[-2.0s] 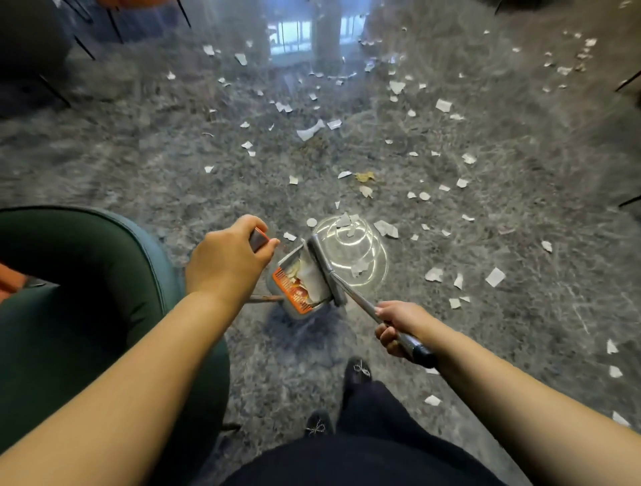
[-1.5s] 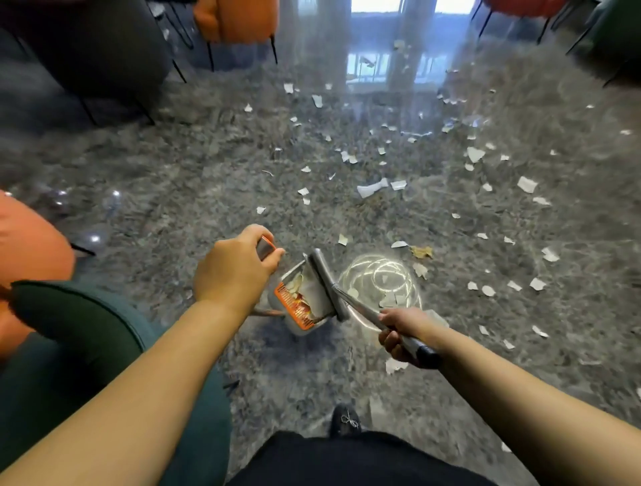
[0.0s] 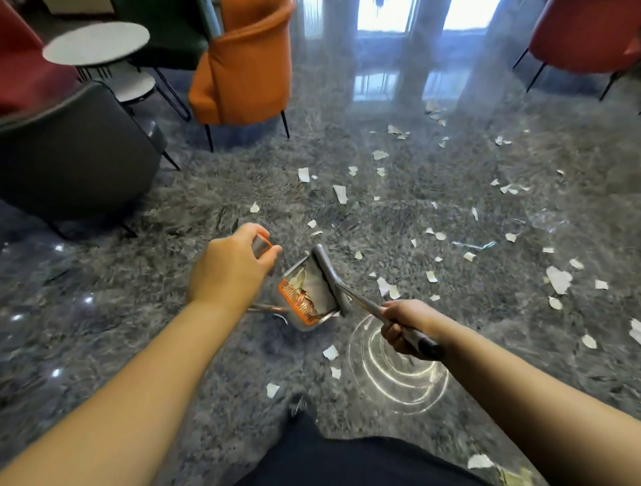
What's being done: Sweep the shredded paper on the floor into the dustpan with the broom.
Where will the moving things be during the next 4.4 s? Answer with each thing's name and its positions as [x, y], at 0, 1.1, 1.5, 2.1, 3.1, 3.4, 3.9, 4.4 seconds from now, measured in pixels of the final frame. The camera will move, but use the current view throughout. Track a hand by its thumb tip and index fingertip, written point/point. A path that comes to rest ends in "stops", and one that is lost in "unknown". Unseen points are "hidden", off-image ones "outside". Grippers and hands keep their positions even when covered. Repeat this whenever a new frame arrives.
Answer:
gray long-handled dustpan with orange comb: [306, 294] [345, 76] [339, 43] [343, 4] outside outside outside outside
gray broom with metal handle: [361, 300] [373, 104] [363, 70] [362, 32] outside outside outside outside
pile of shredded paper and wrappers: [302, 291] [343, 75] [337, 41] [342, 4] outside outside outside outside
left hand: [278, 246]/[264, 240] [333, 52]/[326, 49] [330, 23]/[324, 22] outside outside outside outside outside
right hand: [382, 316]/[375, 308] [386, 103]/[380, 110] [374, 68]/[370, 76] [370, 30]/[367, 37] outside outside outside outside

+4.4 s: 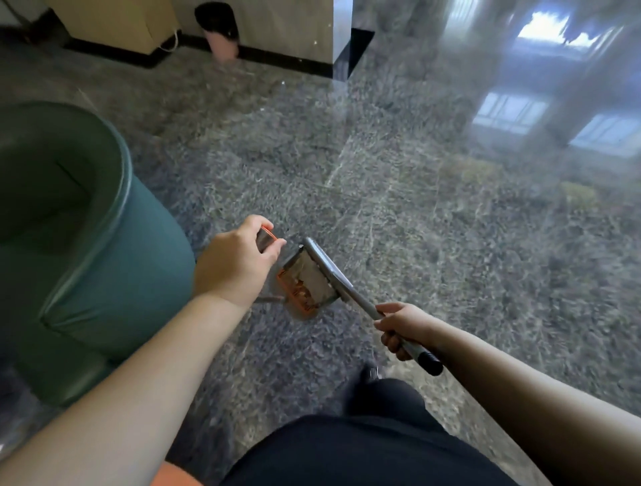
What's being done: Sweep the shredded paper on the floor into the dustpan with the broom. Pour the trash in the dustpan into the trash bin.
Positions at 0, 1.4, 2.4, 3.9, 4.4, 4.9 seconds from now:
gray long-handled dustpan with orange comb: [303, 285] [230, 17] outside outside outside outside
gray broom with metal handle: [359, 299] [268, 44] outside outside outside outside
pile of shredded paper and wrappers: [304, 285] [231, 17] outside outside outside outside
left hand: [283, 240]/[268, 229] outside outside outside outside outside
right hand: [377, 327]/[371, 314] [280, 52]/[274, 48] outside outside outside outside

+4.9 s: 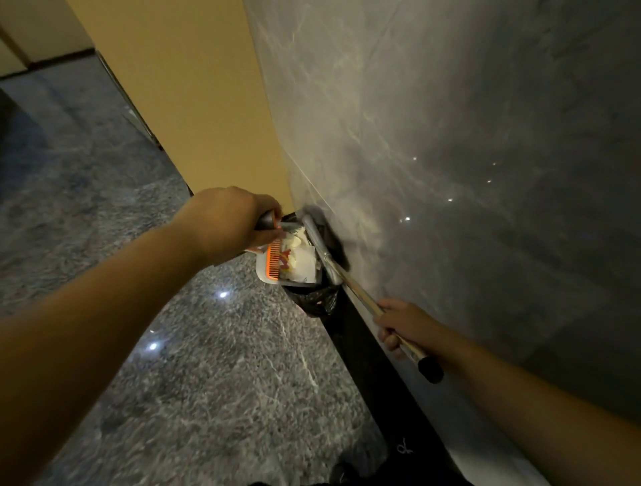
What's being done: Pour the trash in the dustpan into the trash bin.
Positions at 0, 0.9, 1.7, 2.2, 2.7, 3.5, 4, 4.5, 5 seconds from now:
gray long-handled dustpan with orange comb: [285, 257] [340, 259] [334, 258] [334, 255] [332, 254] [323, 255] [324, 256] [319, 262] [303, 300]
gray broom with metal handle: [359, 291] [392, 296] [389, 296] [390, 295] [389, 297] [387, 301] [387, 303] [386, 298] [385, 320]
pile of shredded paper and wrappers: [297, 256] [354, 263] [350, 265] [351, 263] [355, 267] [359, 274] hidden hidden hidden
left hand: [283, 227]/[275, 213] [339, 229]/[324, 221] [325, 218]/[315, 204] [330, 222]/[317, 213] [334, 223]/[324, 211] [323, 206]/[310, 192] [321, 201]/[308, 188] [311, 187]/[298, 172] [297, 197]/[282, 180]
right hand: [371, 319]/[366, 314] [407, 322]/[401, 303] [403, 323]/[397, 307] [404, 322]/[401, 304] [403, 324]/[399, 306] [401, 329]/[396, 309] [402, 331]/[395, 312] [401, 325]/[395, 305] [399, 342]/[407, 335]

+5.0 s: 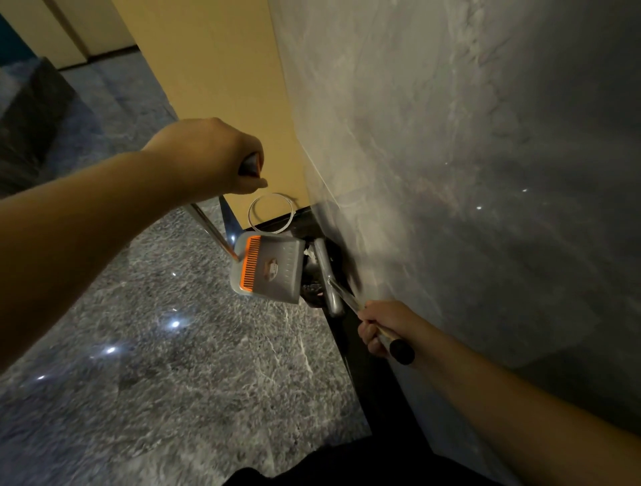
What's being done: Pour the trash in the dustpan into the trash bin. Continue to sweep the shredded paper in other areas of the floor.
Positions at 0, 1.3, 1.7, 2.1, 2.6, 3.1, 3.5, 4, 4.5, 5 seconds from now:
gray long-handled dustpan with orange comb: [265, 267] [264, 281] [259, 294] [258, 302] [249, 314] [235, 318] [227, 318] [212, 348] [127, 444] outside
gray broom with metal handle: [347, 298] [329, 305] [338, 291] [334, 287] [326, 287] [323, 277] [321, 280] [291, 295] [212, 348] [79, 449]
left hand: [265, 179]/[254, 164] [242, 184]/[220, 176] [225, 192]/[204, 184] [227, 205]/[209, 197] [213, 221]/[198, 208] [181, 220]/[163, 206] [177, 225]/[158, 214] [147, 274]/[125, 270] [54, 391]/[34, 394] outside
right hand: [358, 318]/[363, 311] [342, 320]/[340, 312] [350, 306]/[354, 298] [348, 299]/[352, 293] [340, 295]/[343, 290] [341, 291]/[341, 282] [341, 293]/[344, 288] [310, 308]/[309, 293] [230, 354]/[235, 333] [105, 440]/[102, 425]

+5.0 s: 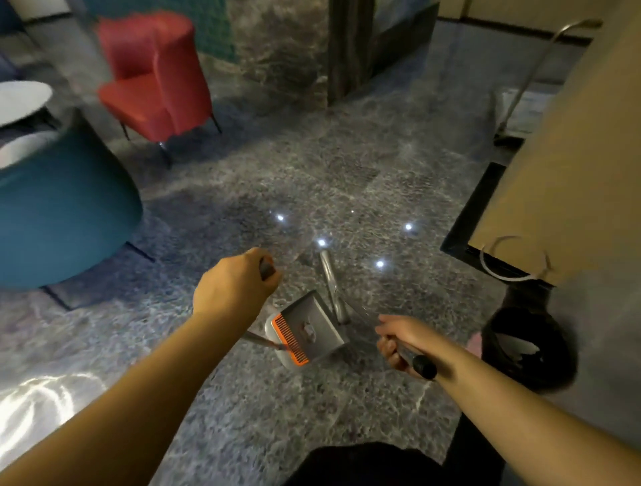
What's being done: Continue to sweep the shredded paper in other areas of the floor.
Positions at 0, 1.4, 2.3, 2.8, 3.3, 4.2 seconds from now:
gray long-handled dustpan with orange comb: [303, 331] outside outside outside outside outside
gray broom with metal handle: [356, 315] outside outside outside outside outside
left hand: [277, 268]/[265, 263] outside outside outside unknown
right hand: [377, 331]/[374, 315] [18, 363]/[13, 360] outside outside outside outside

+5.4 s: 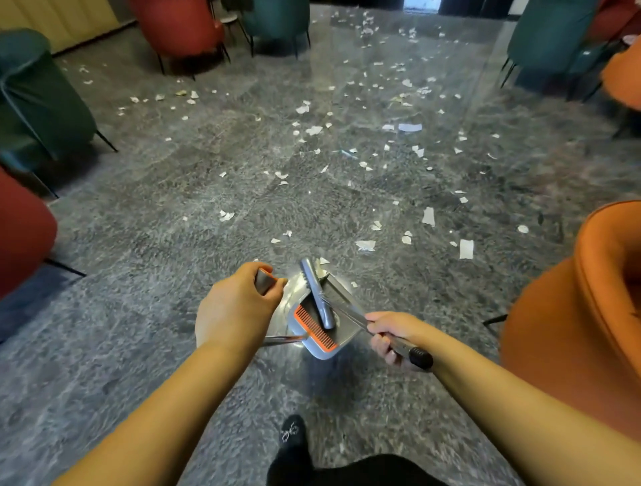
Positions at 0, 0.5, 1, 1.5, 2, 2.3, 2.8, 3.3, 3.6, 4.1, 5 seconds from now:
gray long-handled dustpan with orange comb: [320, 322] [343, 197] [432, 137] [492, 91] [529, 68] [553, 68] [564, 86] [565, 91] [563, 91] [557, 93] [519, 59]
gray broom with metal handle: [346, 313] [363, 215] [441, 161] [495, 127] [530, 105] [554, 101] [600, 119] [591, 139] [583, 140] [558, 137] [546, 91]
left hand: [281, 277]/[271, 273] [327, 161]/[321, 157] [420, 107]/[413, 106] [482, 67]/[476, 66] [525, 48]/[520, 47] [548, 50]/[544, 49] [571, 76]/[566, 75] [571, 82]/[566, 82] [570, 82]/[565, 82] [570, 83]/[564, 82] [516, 40]/[509, 41]
right hand: [371, 327]/[363, 315] [380, 232]/[375, 222] [453, 173]/[447, 168] [505, 134]/[503, 135] [539, 109]/[538, 113] [563, 105]/[561, 106] [602, 126]/[605, 124] [589, 147]/[591, 142] [582, 149]/[584, 143] [564, 142]/[562, 140] [556, 94]/[553, 98]

